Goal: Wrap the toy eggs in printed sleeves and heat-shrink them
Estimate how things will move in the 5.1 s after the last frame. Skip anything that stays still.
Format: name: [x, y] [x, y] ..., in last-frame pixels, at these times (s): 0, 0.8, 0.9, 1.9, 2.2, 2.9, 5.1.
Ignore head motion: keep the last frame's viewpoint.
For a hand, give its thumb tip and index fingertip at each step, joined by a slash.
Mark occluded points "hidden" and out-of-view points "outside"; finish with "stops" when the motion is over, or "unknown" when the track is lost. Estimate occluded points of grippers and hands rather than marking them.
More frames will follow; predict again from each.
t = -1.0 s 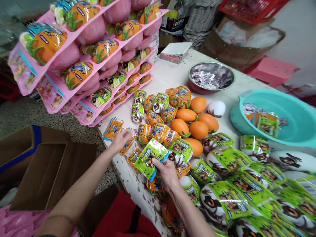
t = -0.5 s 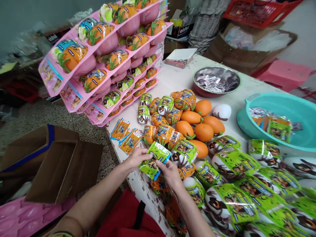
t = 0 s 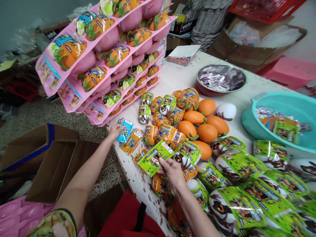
green printed sleeve: [155, 159] [184, 167] [203, 179] [199, 153] [204, 156] [216, 210] hidden
white toy egg with brown claw: [304, 169] [304, 169] [304, 169] [305, 162] outside [206, 220] hidden
left hand: [125, 124]/[125, 126] [178, 161]/[173, 166] [206, 170]/[203, 168] [199, 149]/[190, 142] [201, 147]/[198, 143] [239, 213]/[236, 216] [130, 136]/[128, 135]
right hand: [159, 157]/[158, 160] [192, 170]/[190, 170] [209, 178]/[206, 178] [299, 161]/outside outside outside/[212, 198] unknown

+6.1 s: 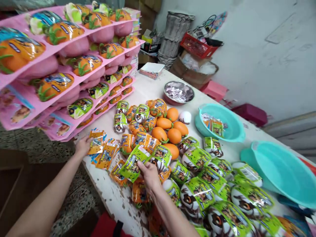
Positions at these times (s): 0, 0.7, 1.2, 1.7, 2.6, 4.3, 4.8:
green printed sleeve: [135, 163] [151, 162] [139, 140] [130, 141] outside hidden hidden
white toy egg with brown claw: [185, 117] [185, 117] [185, 117] [181, 136] outside hidden hidden
left hand: [97, 138]/[96, 139] [146, 154]/[142, 161] [135, 135]/[133, 134] [127, 139]/[126, 136] outside/[158, 234] [103, 211]/[100, 200] [105, 151]/[104, 149]
right hand: [138, 161]/[140, 167] [156, 160]/[156, 162] [188, 124]/[192, 124] unknown

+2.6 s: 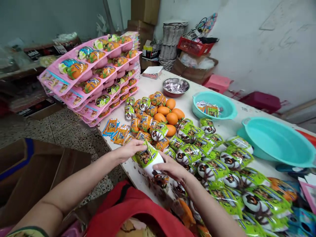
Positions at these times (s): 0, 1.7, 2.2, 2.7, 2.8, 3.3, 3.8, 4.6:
orange printed sleeve: [121, 134] [121, 134] [121, 134] [121, 134] [119, 131] [130, 131] [149, 121] [144, 109]
orange toy egg with green claw: [178, 114] [178, 114] [178, 114] [178, 114] [178, 114] [178, 114] [178, 114] [179, 108]
left hand: [150, 145]/[150, 147] [121, 153]/[119, 153] [120, 133]/[119, 132] [117, 131]/[117, 130] [117, 128]/[116, 131] [131, 123]/[128, 127] [149, 112]/[151, 115] [142, 106]/[144, 106]
right hand: [156, 166]/[151, 151] [236, 180]/[236, 177] unknown

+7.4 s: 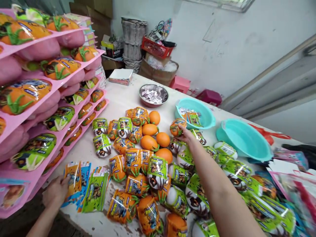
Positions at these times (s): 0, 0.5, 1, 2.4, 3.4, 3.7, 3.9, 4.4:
orange printed sleeve: [73, 178] [83, 180] [99, 182] [108, 162] [129, 212] [130, 233] outside outside
orange printed sleeve: [178, 126] [167, 121] hidden [176, 128] stops
orange toy egg with green claw: [178, 128] [167, 123] hidden [175, 128] stops
orange toy egg with green claw: [163, 140] [163, 140] [163, 140] [171, 135] outside outside outside outside
left hand: [71, 172]/[68, 179] [79, 174]/[79, 176] [95, 172]/[94, 176] [107, 160]/[109, 155] [127, 209]/[132, 191] outside/[132, 230] outside outside
right hand: [179, 124]/[178, 126] [165, 123]/[166, 124] unknown

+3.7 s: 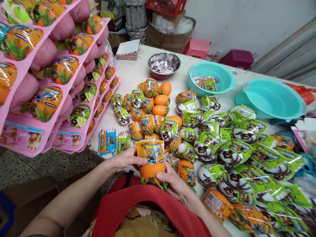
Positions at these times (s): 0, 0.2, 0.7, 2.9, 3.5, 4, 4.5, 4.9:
orange printed sleeve: [151, 153] [152, 160] [153, 172] hidden hidden hidden [229, 123] [229, 123]
orange toy egg with green claw: [152, 169] [153, 174] [154, 175] hidden hidden hidden [229, 125] [229, 125]
orange printed sleeve: hidden hidden hidden [102, 140] [101, 142] [100, 146] [109, 151] [124, 143]
left hand: [147, 163]/[152, 156] [149, 170]/[154, 164] [148, 185]/[155, 165] [102, 142]/[100, 142] [101, 142]/[100, 141] [93, 146]/[92, 146] [104, 149]/[106, 153] [119, 138]/[119, 143]
right hand: [157, 176]/[151, 154] [162, 181]/[150, 163] [158, 187]/[154, 169] [162, 144]/[166, 136] [122, 154]/[120, 148] [107, 156]/[104, 144] [104, 151]/[110, 155] [123, 141]/[128, 144]

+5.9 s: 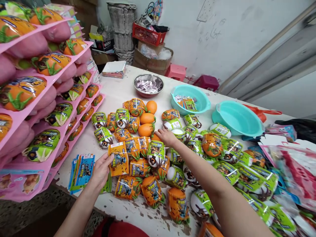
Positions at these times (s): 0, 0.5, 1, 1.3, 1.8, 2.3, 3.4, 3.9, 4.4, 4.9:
orange printed sleeve: [118, 159] [134, 159] [133, 169] [131, 171] [134, 180] [135, 196] [152, 191] [171, 164] [187, 143] [187, 143]
orange toy egg with green claw: [157, 138] [173, 146] [148, 185] [141, 191] [137, 195] [135, 211] [152, 197] [171, 167] [186, 144] [186, 144]
left hand: [116, 153]/[117, 148] [127, 155]/[127, 151] [131, 170]/[137, 163] [132, 170]/[135, 169] [135, 172]/[135, 168] [134, 220]/[140, 204] [137, 214]/[142, 194] [74, 171]/[73, 171] [88, 168]/[86, 169] [90, 171]/[93, 168]
right hand: [162, 141]/[155, 132] [174, 152]/[168, 140] [160, 184]/[148, 177] [145, 198]/[139, 175] [137, 208]/[135, 181] [130, 234]/[141, 195] [155, 207]/[154, 191] unknown

